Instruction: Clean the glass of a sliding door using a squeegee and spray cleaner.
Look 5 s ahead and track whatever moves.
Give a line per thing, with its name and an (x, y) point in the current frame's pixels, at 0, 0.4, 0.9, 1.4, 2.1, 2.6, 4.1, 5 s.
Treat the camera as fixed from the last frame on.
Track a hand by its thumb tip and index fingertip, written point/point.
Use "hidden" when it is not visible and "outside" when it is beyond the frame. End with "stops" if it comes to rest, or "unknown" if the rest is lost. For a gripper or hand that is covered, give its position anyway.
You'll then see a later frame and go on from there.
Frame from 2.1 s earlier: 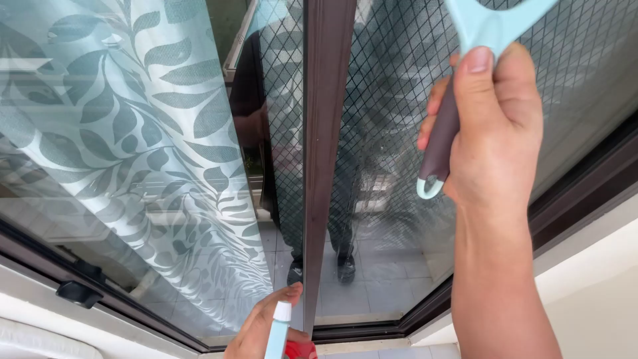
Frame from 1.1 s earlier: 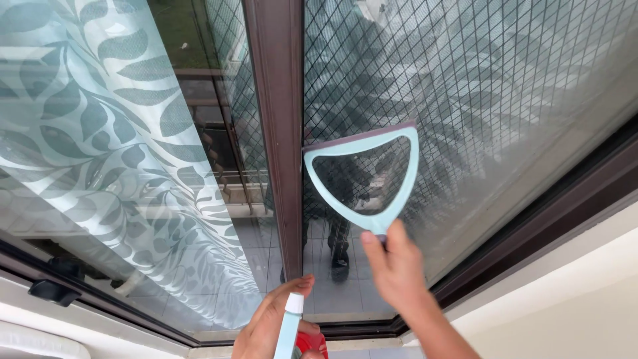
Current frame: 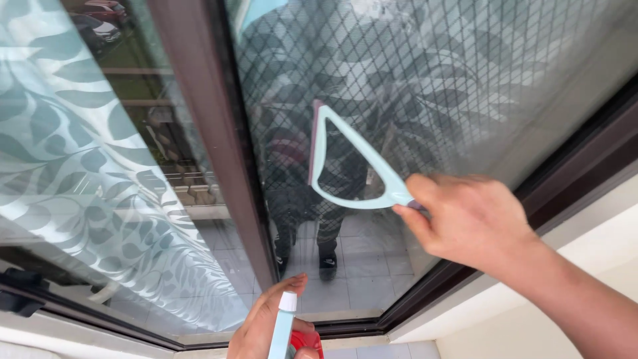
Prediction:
light blue squeegee: (364, 175) (502, 170) (605, 167) (627, 165) (580, 136) (478, 221) (491, 217) (280, 247)
red spray bottle with light blue nozzle: (294, 335) (327, 323) (359, 318) (362, 317) (342, 327) (350, 330) (309, 335) outside
left hand: (318, 341)/(297, 285) (345, 318)/(330, 280) (385, 319)/(362, 272) (382, 316)/(365, 273) (358, 337)/(343, 280) (373, 341)/(352, 282) (327, 348)/(317, 291) (189, 333)/(215, 315)
right hand: (398, 208)/(425, 204) (533, 209)/(569, 211) (632, 212)/outside outside (567, 185)/(569, 191) (473, 250)/(470, 252) (490, 231)/(462, 234) (280, 258)/(252, 273)

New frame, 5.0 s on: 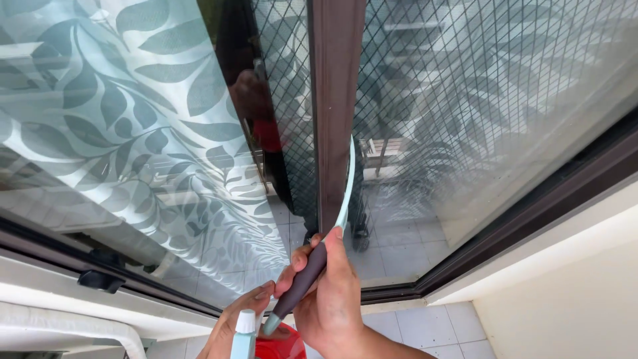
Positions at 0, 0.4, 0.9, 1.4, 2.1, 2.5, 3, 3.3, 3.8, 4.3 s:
light blue squeegee: (339, 221) (343, 216) (367, 188) (381, 158) (372, 209) (383, 217) (366, 216) (365, 211) (415, 208) (499, 206)
red spray bottle with light blue nozzle: (265, 342) (265, 342) (280, 336) (300, 328) (327, 316) (333, 319) (345, 317) (358, 316) (376, 310) (402, 304)
left hand: (248, 301)/(267, 285) (244, 312)/(264, 288) (269, 300)/(281, 286) (307, 331)/(297, 293) (346, 321)/(324, 271) (344, 314)/(325, 269) (373, 326)/(342, 270) (387, 320)/(357, 266) (401, 321)/(374, 265) (424, 307)/(403, 260)
right hand: (341, 232)/(313, 246) (349, 233)/(321, 245) (348, 229)/(353, 225) (362, 196)/(364, 191) (361, 235)/(368, 229) (387, 247)/(393, 242) (386, 239)/(398, 231) (386, 233)/(403, 231) (438, 228)/(459, 228) (525, 229)/(548, 230)

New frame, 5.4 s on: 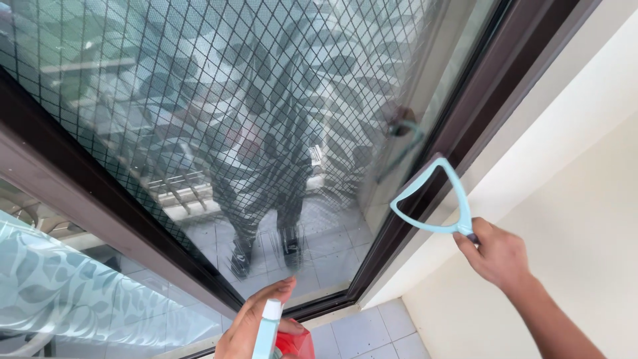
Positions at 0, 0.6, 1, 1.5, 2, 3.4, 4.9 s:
light blue squeegee: (441, 204) (420, 176) (387, 231) (397, 245) (410, 241) (260, 291) (279, 275)
red spray bottle with light blue nozzle: (281, 337) (271, 348) (272, 349) (273, 350) (262, 358) outside outside
left hand: (283, 320)/(286, 295) (271, 341)/(272, 310) (259, 325)/(274, 312) (281, 350)/(279, 313) (268, 347)/(269, 317) outside outside/(186, 340)
right hand: (459, 235)/(471, 238) (421, 208)/(416, 212) (389, 256)/(385, 257) (394, 267)/(385, 269) (413, 253)/(395, 258) (258, 306)/(240, 320) (273, 298)/(276, 293)

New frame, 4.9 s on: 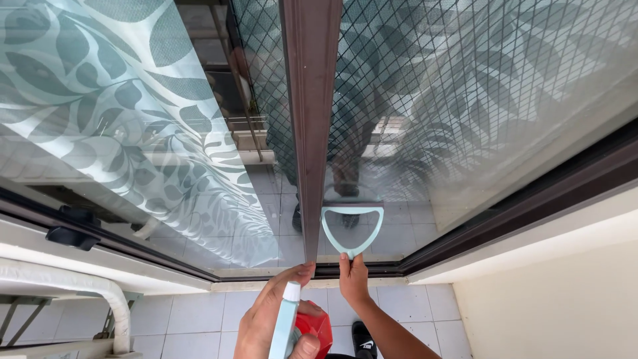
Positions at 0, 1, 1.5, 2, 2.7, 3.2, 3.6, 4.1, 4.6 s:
light blue squeegee: (352, 234) (340, 244) (341, 245) (387, 248) (476, 252) (478, 260) (346, 235) (324, 232) (390, 238)
red spray bottle with light blue nozzle: (300, 324) (311, 322) (322, 321) (359, 316) (408, 312) (384, 321) (335, 337) (311, 332) (357, 324)
left hand: (313, 329)/(303, 271) (327, 329)/(312, 270) (337, 331)/(319, 273) (376, 326)/(356, 273) (427, 321)/(398, 263) (403, 332)/(373, 273) (353, 349)/(326, 285) (328, 342)/(305, 284) (374, 339)/(351, 277)
right hand: (343, 254)/(345, 250) (347, 256)/(357, 256) (348, 254)/(359, 255) (396, 262)/(408, 264) (486, 267)/(498, 271) (484, 280)/(495, 287) (358, 254)/(369, 252) (335, 244)/(348, 243) (401, 253)/(417, 255)

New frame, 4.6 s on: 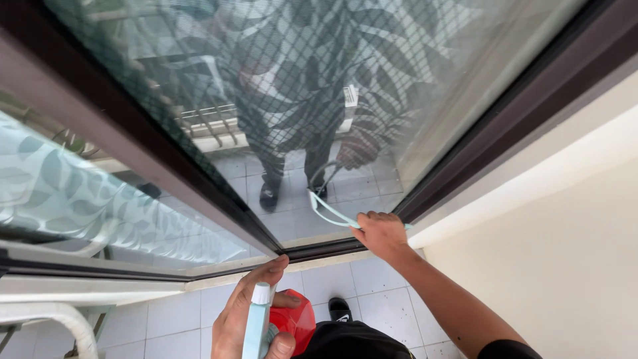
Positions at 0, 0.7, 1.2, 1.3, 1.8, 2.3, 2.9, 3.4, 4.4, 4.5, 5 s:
light blue squeegee: (339, 215) (427, 201) (436, 193) (434, 174) (422, 176) (402, 213) (405, 236) (411, 229) (361, 236) (346, 241) (282, 255)
red spray bottle with light blue nozzle: (279, 319) (302, 312) (296, 312) (299, 312) (291, 315) (265, 339) (254, 354) (264, 350) (246, 358) outside outside
left hand: (290, 332)/(277, 270) (308, 317)/(296, 263) (303, 317)/(290, 265) (306, 315)/(294, 264) (296, 324)/(284, 272) (256, 316)/(260, 301) (256, 345)/(255, 335) (253, 334)/(258, 317) (231, 340)/(242, 321) (226, 350)/(231, 326) outside/(201, 342)
right hand: (352, 228)/(366, 227) (437, 218)/(452, 223) (439, 221)/(449, 228) (439, 206)/(448, 210) (420, 201)/(416, 201) (402, 231)/(397, 229) (402, 245)/(393, 249) (411, 239)/(399, 240) (361, 247)/(344, 250) (347, 251)/(330, 253) (286, 264)/(271, 270)

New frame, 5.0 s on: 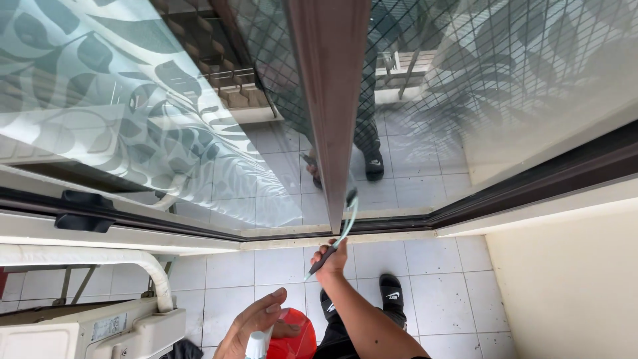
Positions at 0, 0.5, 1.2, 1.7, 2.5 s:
light blue squeegee: (343, 229) (344, 235) (410, 208) (392, 172) (365, 193)
red spray bottle with light blue nozzle: (283, 337) (289, 333) (334, 292) (347, 280) (344, 264)
left hand: (272, 337)/(277, 309) (285, 331)/(284, 303) (346, 290)/(329, 260) (349, 272)/(346, 260) (339, 261)/(342, 244)
right hand: (346, 238)/(331, 243) (349, 236)/(336, 243) (400, 238)/(403, 235) (371, 219)/(375, 202) (361, 220)/(361, 212)

